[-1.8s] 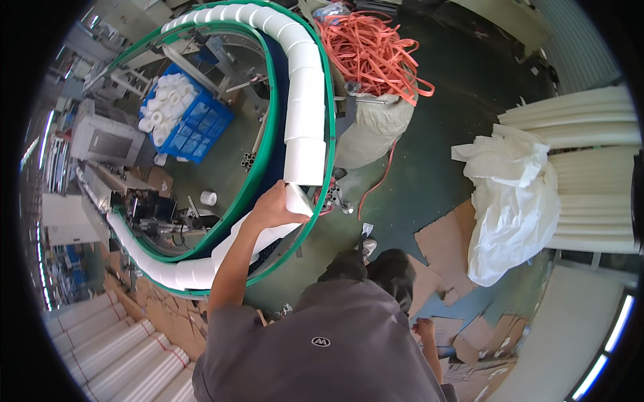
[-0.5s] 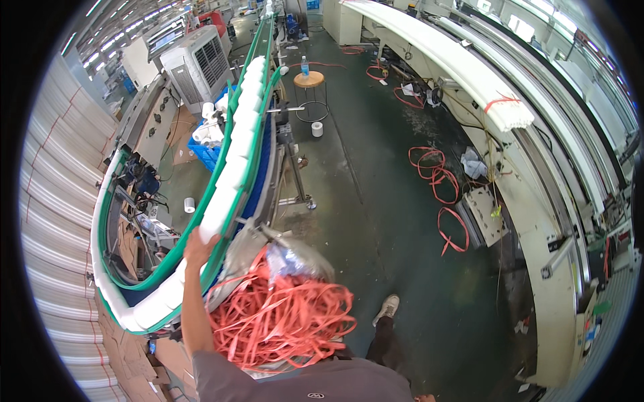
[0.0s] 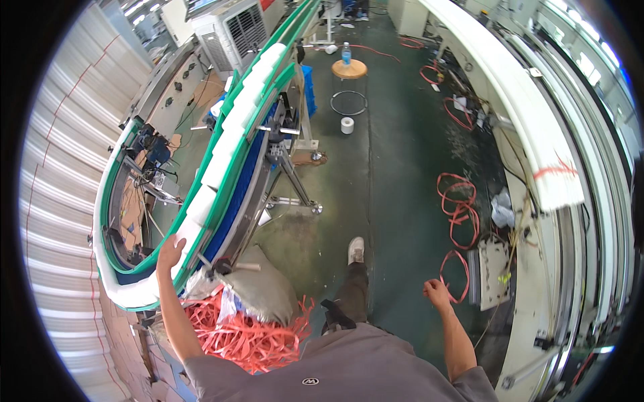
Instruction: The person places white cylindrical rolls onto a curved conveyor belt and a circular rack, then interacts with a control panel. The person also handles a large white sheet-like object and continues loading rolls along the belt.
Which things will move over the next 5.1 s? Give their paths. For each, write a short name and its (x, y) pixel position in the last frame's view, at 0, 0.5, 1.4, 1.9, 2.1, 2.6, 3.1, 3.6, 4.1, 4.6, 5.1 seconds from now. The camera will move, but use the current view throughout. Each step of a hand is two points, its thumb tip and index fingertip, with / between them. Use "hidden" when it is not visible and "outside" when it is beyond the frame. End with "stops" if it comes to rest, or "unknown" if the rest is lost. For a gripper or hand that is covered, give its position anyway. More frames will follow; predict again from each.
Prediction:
left hand: (186, 240)/(178, 234) (261, 91)/(249, 87) (282, 63)/(268, 56) (286, 54)/(265, 52) (284, 56)/(274, 53) (342, 38)/(336, 39) (370, 77)/(371, 81) (364, 24)/(364, 26) (358, 1)/(356, 3) outside outside
right hand: (426, 286)/(425, 289) (435, 230)/(435, 233) (365, 71)/(366, 74) (376, 76)/(378, 79) (381, 76)/(384, 80) (407, 76)/(410, 80) (415, 57)/(418, 60) (416, 40)/(416, 42) (397, 20)/(399, 21) outside outside

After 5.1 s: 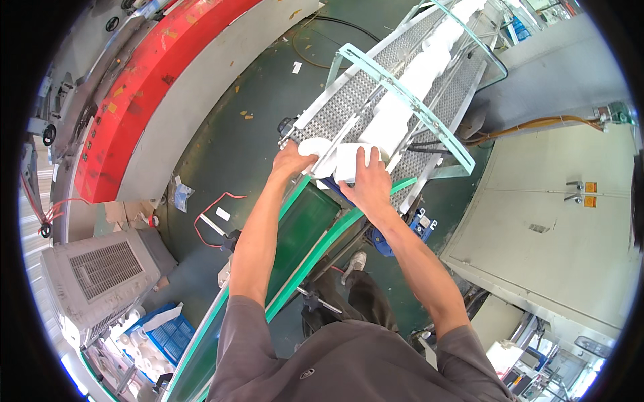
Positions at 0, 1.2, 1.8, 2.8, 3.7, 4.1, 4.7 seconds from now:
white paper roll: (317, 156) (299, 162) (411, 322) (333, 374) hidden hidden hidden
white paper roll: (354, 162) (342, 196) (304, 341) (304, 341) outside hidden hidden
left hand: (315, 158)/(294, 149) (299, 180)/(269, 151) (384, 322)/(390, 309) (346, 395)/(324, 386) outside (269, 375)/(264, 367) (281, 386)/(275, 383)
right hand: (346, 182)/(364, 150) (361, 215)/(368, 178) (430, 319)/(419, 300) (338, 371)/(324, 353) (289, 357)/(297, 348) (324, 359)/(329, 355) (319, 394)/(328, 392)

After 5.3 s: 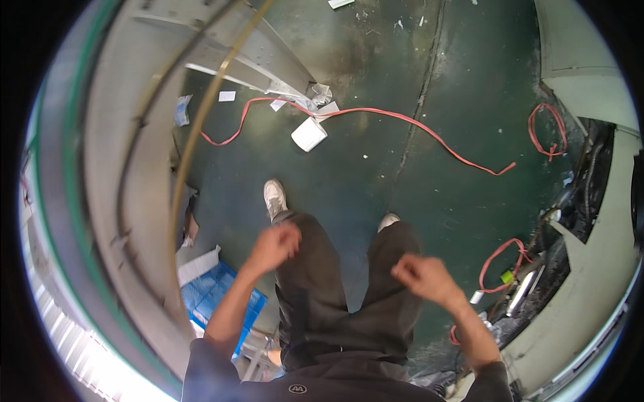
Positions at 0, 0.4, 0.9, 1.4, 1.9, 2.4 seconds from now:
white paper roll: (309, 135) (313, 131) (246, 150) (228, 182) (177, 262) hidden
left hand: (291, 242)/(295, 239) (314, 142)/(305, 120) (255, 161)/(234, 146) (237, 187)/(219, 184) (185, 257)/(172, 269) (173, 162)/(172, 159)
right hand: (399, 273)/(406, 272) (390, 201)/(389, 202) (348, 214)/(345, 218) (265, 141)/(264, 155) (206, 128)/(213, 131) (170, 120)/(183, 119)

